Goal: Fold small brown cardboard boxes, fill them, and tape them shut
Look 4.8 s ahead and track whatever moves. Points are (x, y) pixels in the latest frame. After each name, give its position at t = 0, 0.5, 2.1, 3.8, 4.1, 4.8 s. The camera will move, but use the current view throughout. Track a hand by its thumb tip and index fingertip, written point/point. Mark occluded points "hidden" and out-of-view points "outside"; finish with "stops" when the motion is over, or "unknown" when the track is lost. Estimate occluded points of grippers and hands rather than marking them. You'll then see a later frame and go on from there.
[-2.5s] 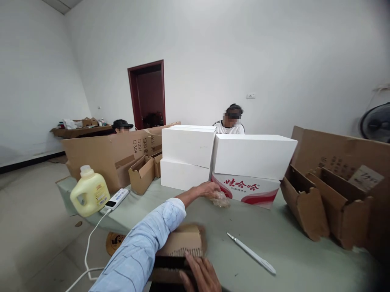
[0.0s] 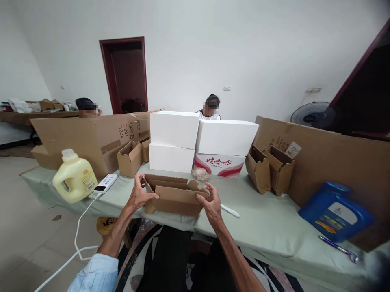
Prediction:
small brown cardboard box: (174, 196) (176, 196) (291, 160) (270, 168) stops
small brown cardboard box: (130, 159) (130, 159) (130, 159) (132, 155) (131, 156) (153, 176)
left hand: (160, 195)/(146, 177) (164, 181)/(142, 168) (177, 210)/(176, 210) (136, 164)/(122, 151) (135, 163)/(126, 154) (151, 188)/(142, 179)
right hand: (197, 194)/(204, 183) (195, 219)/(200, 223) (298, 175)/(300, 180) unknown

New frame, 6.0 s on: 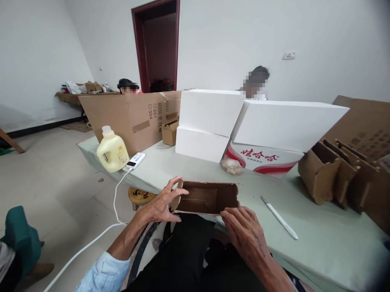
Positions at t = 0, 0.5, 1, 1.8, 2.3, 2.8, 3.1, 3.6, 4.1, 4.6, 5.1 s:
small brown cardboard box: (206, 199) (207, 196) (198, 189) (198, 190) (205, 195) (201, 194) (201, 192) (196, 192) stops
strip of clear tape: hidden hidden hidden (207, 209) (207, 197) (204, 187) (202, 184) (201, 180) (206, 178) (256, 165) (242, 165)
left hand: (178, 220)/(188, 194) (184, 219)/(186, 178) (183, 198)/(176, 169) (181, 191)/(169, 170) (183, 210)/(182, 172) (188, 190)/(190, 174) (185, 205)/(187, 174) (184, 205)/(187, 174) (183, 204)/(187, 178) (178, 199)/(185, 178) (175, 198)/(184, 180)
right hand: (227, 216)/(221, 216) (227, 204)/(224, 204) (217, 198)/(221, 179) (220, 210)/(215, 193) (229, 200)/(222, 200) (225, 191)/(226, 202) (226, 187)/(226, 185) (206, 179)/(202, 178) (207, 174)/(202, 179) (259, 160)/(254, 165) (247, 165)/(244, 166)

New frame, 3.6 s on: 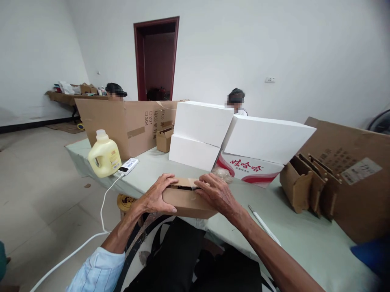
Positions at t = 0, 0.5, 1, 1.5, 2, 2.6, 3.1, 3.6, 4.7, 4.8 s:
strip of clear tape: (193, 187) (198, 185) (243, 174) (231, 174) hidden hidden hidden hidden hidden hidden
left hand: (176, 212)/(179, 181) (175, 211)/(180, 185) (170, 206)/(178, 185) (167, 205)/(177, 187) (166, 208)/(177, 188) (168, 213)/(176, 191) (167, 215)/(175, 191) (167, 213)/(179, 191) (176, 209)/(174, 183) (177, 207)/(174, 181)
right hand: (198, 186)/(194, 185) (199, 182)/(194, 186) (245, 169)/(241, 174) (235, 174)/(233, 175) (224, 174)/(223, 176) (223, 172)/(223, 174) (222, 172)/(222, 174) (218, 175)/(221, 175) (222, 237)/(222, 221) (220, 266)/(219, 241)

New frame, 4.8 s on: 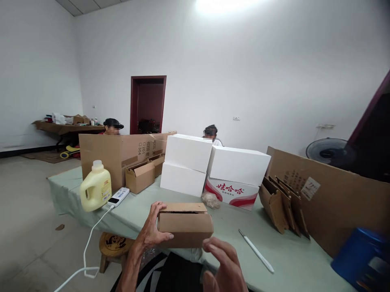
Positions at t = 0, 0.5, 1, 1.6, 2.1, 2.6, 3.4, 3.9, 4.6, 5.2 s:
left hand: (170, 236)/(166, 208) (169, 237)/(165, 207) (166, 243)/(164, 209) (164, 243)/(161, 209) (158, 224)/(158, 212) (159, 216)/(161, 212) (164, 237)/(165, 218) (161, 252)/(164, 224) (164, 250)/(164, 224) (166, 250)/(164, 222)
right hand: (209, 270)/(207, 248) (206, 248)/(205, 241) (201, 238)/(206, 221) (202, 233)/(204, 222) (205, 237)/(203, 230) (206, 235)/(203, 232) (205, 231)/(204, 232) (205, 227)/(209, 217) (206, 225)/(205, 216) (206, 223)/(206, 219)

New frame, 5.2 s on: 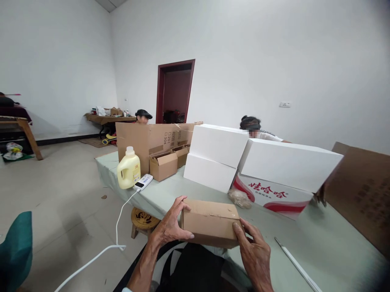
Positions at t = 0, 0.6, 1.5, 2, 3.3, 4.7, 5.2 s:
small brown cardboard box: (210, 224) (209, 223) (209, 223) (210, 222) (215, 230) (217, 240) (220, 239)
left hand: (190, 239)/(189, 212) (188, 239)/(188, 212) (187, 239)/(185, 214) (187, 238)/(186, 207) (195, 222)/(191, 194) (193, 232)/(199, 218) (196, 232)/(199, 216)
right hand: (236, 223)/(236, 219) (236, 221)/(236, 216) (237, 222)/(235, 216) (238, 226)/(235, 221) (232, 250)/(232, 218) (239, 275)/(232, 231) (240, 241)/(245, 231)

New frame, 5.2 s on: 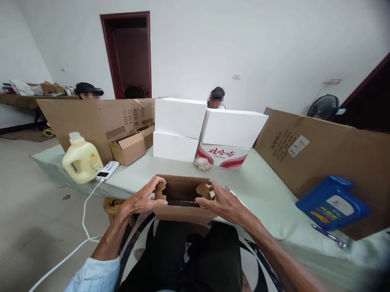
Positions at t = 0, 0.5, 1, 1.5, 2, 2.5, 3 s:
small brown cardboard box: (184, 200) (181, 202) (189, 202) (187, 198) (222, 188) (277, 176) (262, 161)
left hand: (164, 201)/(166, 186) (156, 217)/(158, 187) (161, 216)/(166, 184) (167, 193)/(153, 173) (170, 180)/(158, 167) (181, 195)/(181, 196) (183, 197)/(183, 199)
right hand: (199, 196)/(204, 187) (213, 196)/(206, 191) unknown

